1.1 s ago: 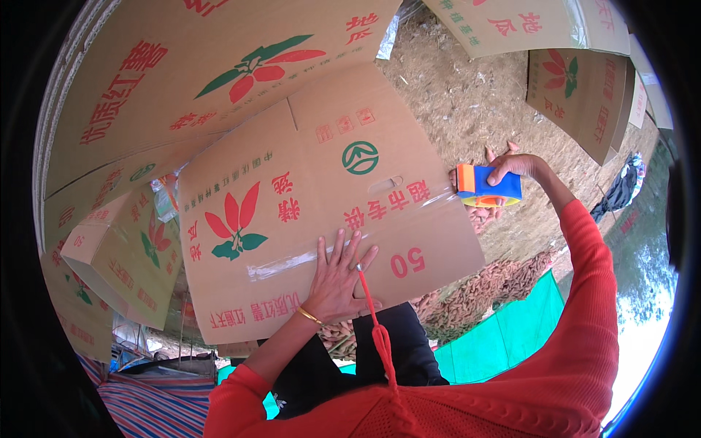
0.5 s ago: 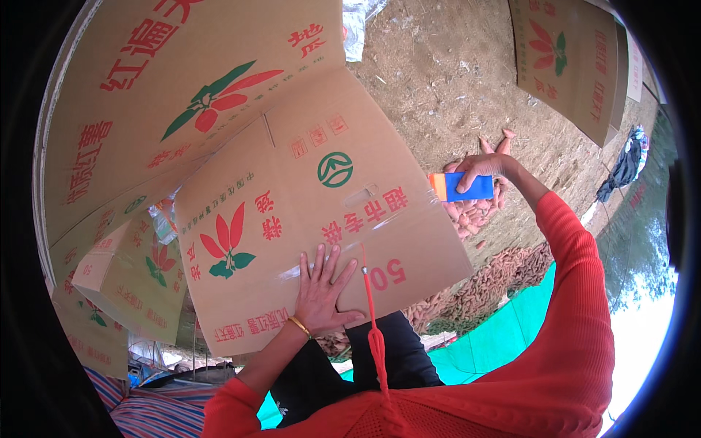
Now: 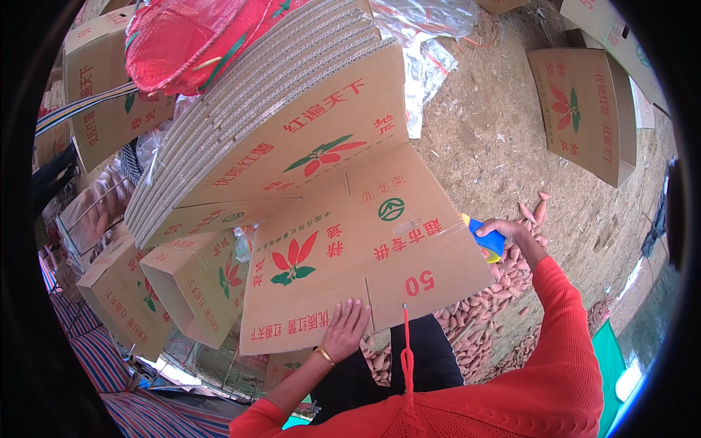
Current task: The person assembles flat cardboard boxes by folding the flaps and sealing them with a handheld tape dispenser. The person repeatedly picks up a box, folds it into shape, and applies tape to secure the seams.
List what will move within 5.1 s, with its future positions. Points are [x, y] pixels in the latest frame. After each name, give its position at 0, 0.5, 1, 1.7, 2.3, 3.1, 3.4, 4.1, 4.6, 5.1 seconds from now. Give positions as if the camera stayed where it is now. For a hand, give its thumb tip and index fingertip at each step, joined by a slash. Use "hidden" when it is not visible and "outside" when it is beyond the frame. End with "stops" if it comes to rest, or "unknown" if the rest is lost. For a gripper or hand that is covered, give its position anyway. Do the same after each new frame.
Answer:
flattened printed cardboard box: [353, 250] [314, 327] [136, 405] [156, 289] [201, 232] [227, 223] [232, 219] [211, 215] [217, 222] [217, 229]
blue and orange tape dispenser: [485, 239] [463, 264] hidden [117, 320] [300, 361] [354, 356] [353, 345] [359, 344] [354, 348] [349, 330]
left hand: [358, 324]/[366, 306] [288, 376]/[275, 362] [169, 425]/[170, 417] [162, 339]/[160, 337] [162, 287]/[163, 283] [163, 283]/[166, 278] [167, 280]/[170, 275] [150, 213]/[129, 208] [148, 219]/[129, 213] [177, 250]/[155, 234]
right hand: [476, 232]/[473, 235] [495, 236]/[466, 218] unknown

